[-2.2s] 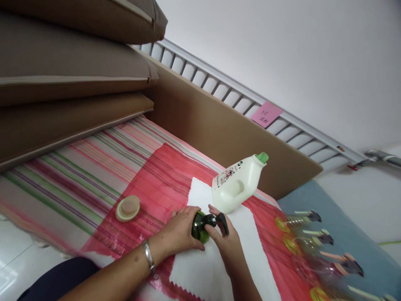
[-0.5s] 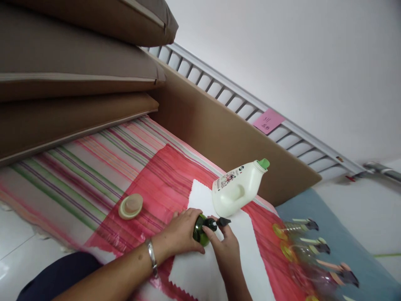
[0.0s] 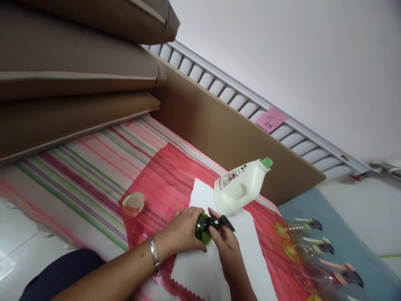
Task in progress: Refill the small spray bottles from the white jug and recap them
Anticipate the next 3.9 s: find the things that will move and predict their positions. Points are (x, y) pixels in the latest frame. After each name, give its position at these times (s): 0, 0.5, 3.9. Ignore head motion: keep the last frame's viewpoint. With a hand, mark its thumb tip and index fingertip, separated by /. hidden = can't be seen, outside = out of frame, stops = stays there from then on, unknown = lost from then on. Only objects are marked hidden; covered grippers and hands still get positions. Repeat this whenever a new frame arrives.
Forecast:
dark green pump bottle: (203, 228) (203, 228) outside
left hand: (207, 255)/(207, 217) (207, 254)/(209, 217) (186, 273)/(192, 256)
right hand: (210, 224)/(209, 212) (208, 226)/(210, 213) outside

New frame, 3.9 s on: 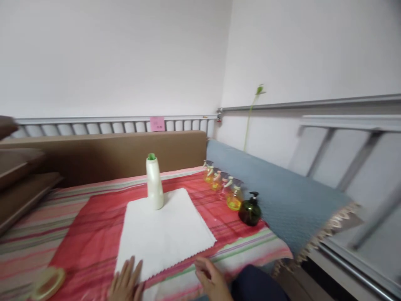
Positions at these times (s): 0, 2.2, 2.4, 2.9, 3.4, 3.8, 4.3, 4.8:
left hand: (137, 282)/(140, 265) (74, 242)/(94, 244) (88, 233)/(104, 248) (148, 216)/(142, 217) (141, 217)/(146, 225) (131, 220)/(139, 234) (127, 221)/(135, 244) (129, 221)/(138, 245)
right hand: (196, 269)/(195, 260) (183, 210)/(172, 228) (191, 203)/(182, 225) (191, 208)/(184, 211) (191, 211)/(184, 216) (194, 211)/(187, 217) (197, 211)/(195, 230) (197, 210)/(196, 231)

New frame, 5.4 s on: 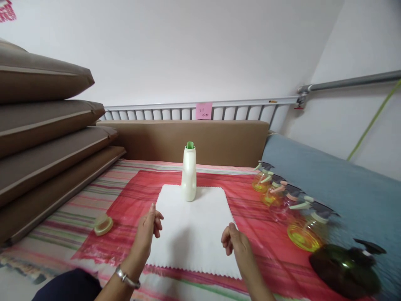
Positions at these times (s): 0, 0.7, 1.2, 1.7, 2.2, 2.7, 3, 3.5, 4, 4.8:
left hand: (153, 205)/(162, 220) (153, 204)/(163, 214) (161, 205)/(164, 212) (158, 205)/(161, 228) (156, 205)/(162, 226) (155, 206)/(165, 221) (149, 205)/(160, 219) (139, 204)/(146, 231) (119, 213)/(125, 244) (104, 217)/(111, 252)
right hand: (231, 223)/(223, 242) (229, 226)/(218, 239) (219, 224)/(217, 228) (227, 223)/(218, 230) (235, 225)/(221, 239) (235, 225)/(220, 240) (230, 230)/(219, 244) (233, 237)/(215, 250) (209, 239)/(187, 260) (209, 239)/(192, 276)

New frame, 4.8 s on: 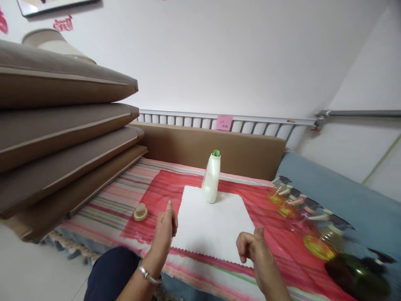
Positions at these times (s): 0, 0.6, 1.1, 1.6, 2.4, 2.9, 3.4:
left hand: (170, 201)/(175, 228) (178, 207)/(181, 203) unknown
right hand: (258, 226)/(242, 253) (290, 256)/(258, 260) unknown

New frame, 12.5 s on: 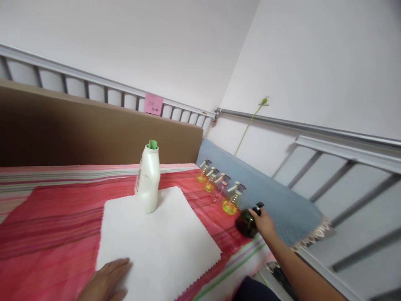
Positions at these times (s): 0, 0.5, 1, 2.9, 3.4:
dark green pump bottle: (247, 223) (229, 224) (201, 226) hidden (123, 253)
left hand: (122, 285)/(132, 264) (118, 297)/(134, 266) (138, 284)/(135, 245) unknown

